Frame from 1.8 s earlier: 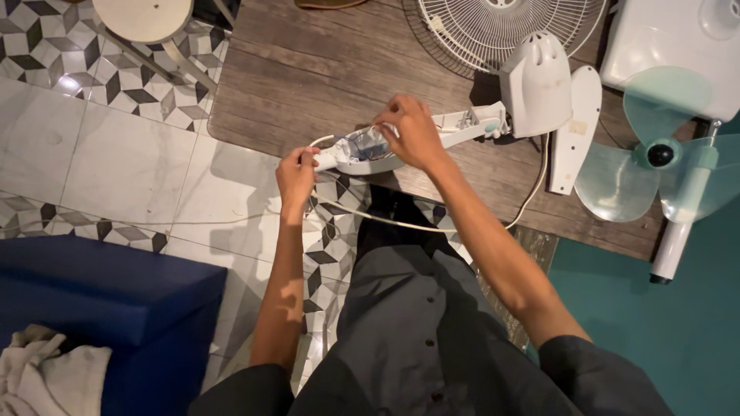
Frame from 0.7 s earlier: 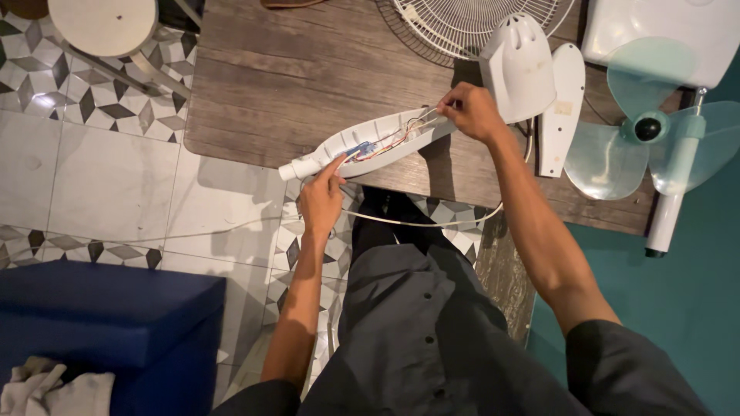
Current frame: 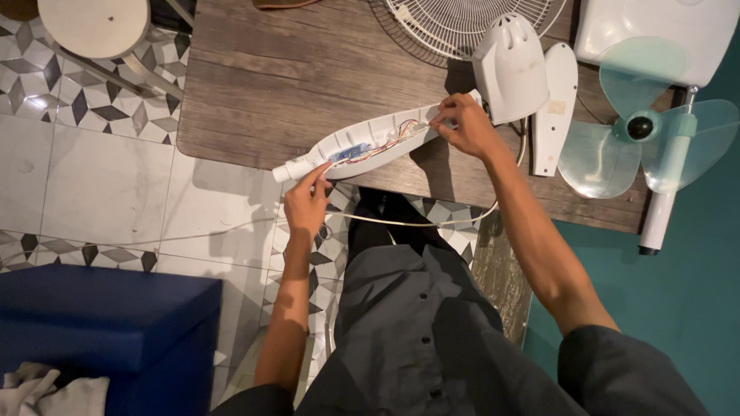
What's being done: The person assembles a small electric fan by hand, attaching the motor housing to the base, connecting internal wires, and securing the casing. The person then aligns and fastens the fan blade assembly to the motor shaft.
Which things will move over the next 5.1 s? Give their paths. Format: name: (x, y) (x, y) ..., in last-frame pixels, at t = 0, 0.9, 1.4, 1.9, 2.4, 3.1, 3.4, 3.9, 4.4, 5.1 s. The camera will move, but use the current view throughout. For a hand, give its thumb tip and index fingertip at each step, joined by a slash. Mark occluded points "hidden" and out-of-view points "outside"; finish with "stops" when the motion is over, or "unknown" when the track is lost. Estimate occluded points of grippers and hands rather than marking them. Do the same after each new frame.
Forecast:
white fan column with motor housing: (414, 131) (407, 132) (388, 137) (401, 133) (405, 131) (405, 130) (404, 131) (404, 137) stops
white power cord: (428, 225) (418, 234) (421, 234) (415, 235) (416, 237) (421, 237) (419, 241) (416, 242) stops
left hand: (324, 176)/(328, 162) (318, 175)/(309, 169) (319, 174)/(314, 172) (319, 186)/(325, 177) (325, 182)/(323, 174) (323, 180)/(318, 158) (326, 167)/(308, 148) (332, 182)/(305, 164) stops
right hand: (438, 129)/(436, 125) (430, 128)/(429, 119) (391, 131)/(392, 122) (334, 155)/(330, 152) (340, 130)/(337, 122) (428, 125)/(422, 121) (425, 129)/(419, 126) (426, 134)/(421, 132) (338, 168)/(326, 156) (335, 171)/(327, 164)

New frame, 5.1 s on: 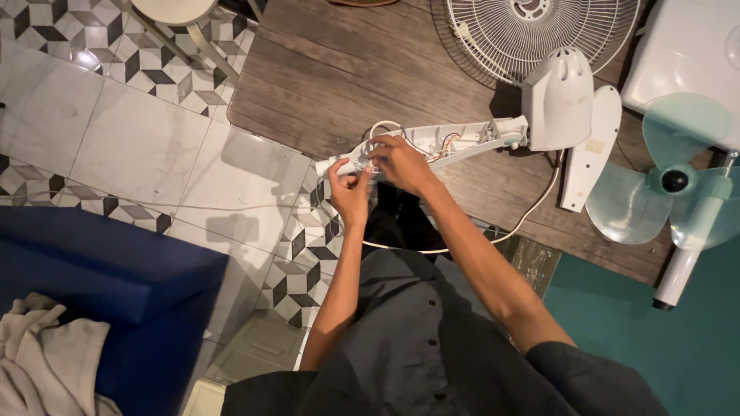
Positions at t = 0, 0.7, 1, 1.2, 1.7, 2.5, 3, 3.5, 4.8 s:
white fan column with motor housing: (446, 144) (457, 141) (461, 139) (462, 140) (446, 143) (450, 143) (453, 138) (454, 138) (513, 99)
white power cord: (437, 251) (436, 249) (439, 248) (439, 250) (442, 243) (471, 227) stops
left hand: (369, 168)/(349, 160) (369, 168)/(347, 162) (369, 167)/(347, 162) (369, 167)/(346, 162) (363, 167)/(345, 160) (352, 186)/(349, 132) (363, 174)/(361, 141) (364, 173)/(363, 137) (407, 139)/(408, 99)
right hand: (377, 165)/(370, 158) (396, 131)/(386, 120) (405, 141)/(405, 136) (405, 140)/(403, 136) (464, 119)/(459, 116) (512, 156)/(509, 150) (537, 128)/(592, 106) (526, 127)/(608, 68) (612, 84)/(711, 26)

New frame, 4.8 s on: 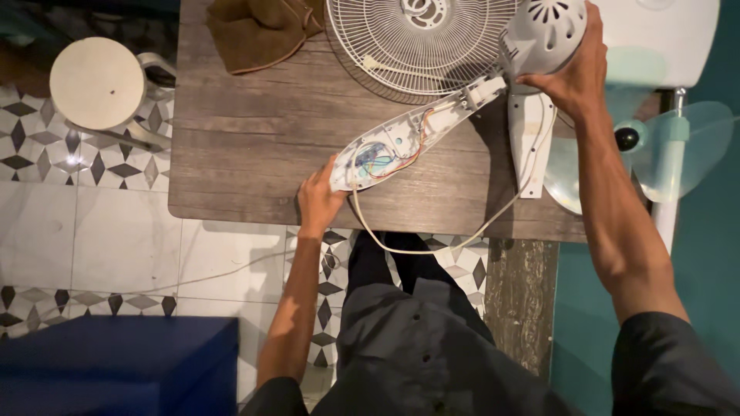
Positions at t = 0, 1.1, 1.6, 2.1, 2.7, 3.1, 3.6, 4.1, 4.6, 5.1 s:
white fan column with motor housing: (430, 125) (431, 133) (432, 133) (439, 135) (436, 134) (436, 131) (435, 133) (437, 133) (435, 137) (427, 142)
white oblong cover panel: (532, 136) (532, 136) (540, 152) (546, 156) (556, 157) (573, 158) (586, 178) (630, 178) (554, 137) (459, 129)
left hand: (349, 189)/(335, 154) (347, 172)/(345, 156) (358, 169)/(348, 154) (368, 179)/(347, 145) (369, 185)/(343, 144) (369, 183)/(340, 140) (369, 183)/(342, 142) (371, 184)/(343, 143) (371, 184)/(350, 147) (365, 183)/(353, 148)
right hand: (518, 82)/(582, 8) (525, 91)/(555, 55) (532, 190)/(556, 175) (510, 199)/(548, 183) (530, 202)/(561, 187) (574, 198)/(610, 182) (587, 211)/(622, 191) (617, 237)/(617, 228) (580, 217)/(582, 199) (511, 182)/(511, 162)

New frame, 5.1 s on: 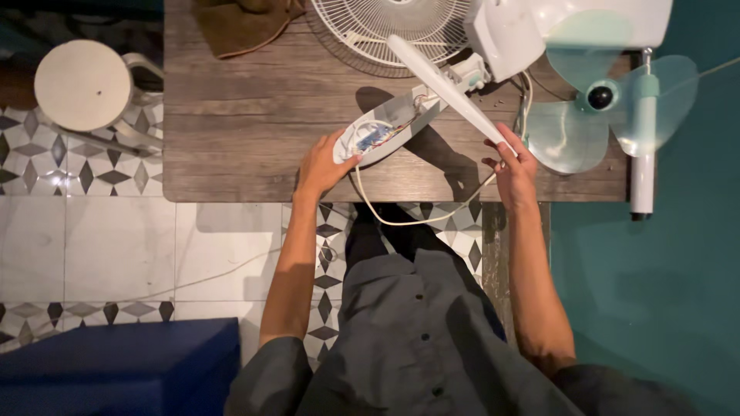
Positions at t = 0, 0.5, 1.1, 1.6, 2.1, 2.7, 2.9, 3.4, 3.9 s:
white oblong cover panel: (446, 90) (393, 98) stops
left hand: (359, 160)/(344, 128) (309, 131)/(305, 107) (349, 139)/(330, 113) (358, 146)/(338, 120) (361, 148)/(340, 120) (369, 143)/(338, 121) (375, 139)/(341, 110) (362, 127)/(346, 113) (372, 138)/(347, 114)
right hand: (500, 144)/(499, 126) (467, 107)/(456, 91) (446, 64)/(438, 51) (443, 69)/(435, 57) (436, 84)/(432, 69) (418, 111)/(415, 92) (414, 116)/(411, 92) (410, 112)/(405, 96) (409, 115)/(398, 94)

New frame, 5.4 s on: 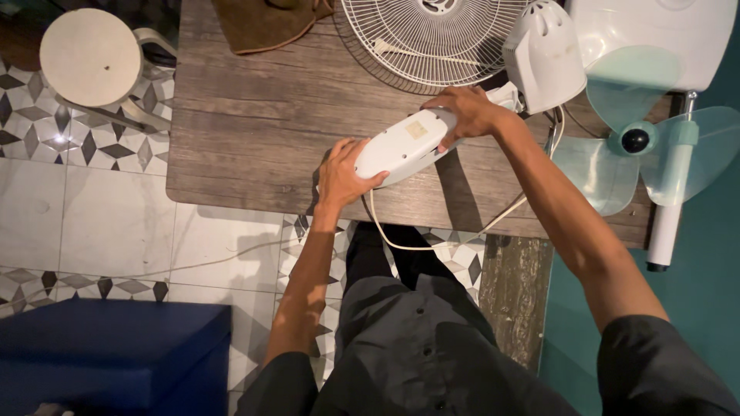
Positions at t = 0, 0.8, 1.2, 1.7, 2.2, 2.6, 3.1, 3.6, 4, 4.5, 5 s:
white fan column with motor housing: (430, 157) (433, 157) (438, 155) (437, 159) (435, 161) (437, 160) (434, 160) (435, 159) (420, 169) (447, 150) (446, 144)
right hand: (447, 156)/(427, 109) (448, 158)/(430, 110) (449, 149)/(434, 108) (444, 156)/(430, 114) (440, 158)/(427, 116) (434, 157)/(427, 105) (442, 143)/(436, 123) (446, 152)/(438, 126) (434, 166)/(425, 161) (428, 183)/(415, 166) (453, 163)/(438, 153)

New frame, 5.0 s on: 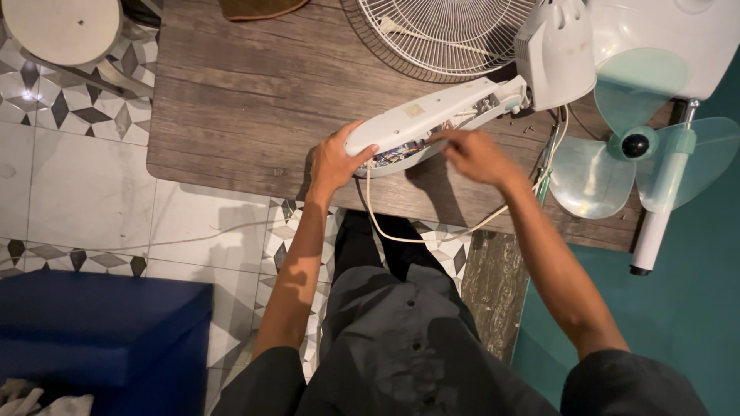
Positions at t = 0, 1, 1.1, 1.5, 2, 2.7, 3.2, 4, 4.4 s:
white oblong cover panel: (416, 116) (413, 110) (413, 110) (412, 107) (411, 106) (418, 120) (422, 124) (419, 129) (430, 123)
left hand: (377, 149)/(361, 121) (365, 137)/(357, 125) (364, 137)/(357, 125) (362, 137)/(354, 125) (361, 136)/(354, 124) (379, 155)/(362, 124) (382, 163)/(366, 125) (382, 169)/(366, 127) (382, 169)/(365, 127)
right hand: (448, 151)/(433, 140) (460, 117)/(458, 109) (462, 118)/(460, 111) (463, 120)/(464, 120) (474, 103)/(471, 99) (532, 94)/(526, 91) (469, 118)/(469, 98) (455, 151)/(441, 102) (399, 188)/(365, 135)

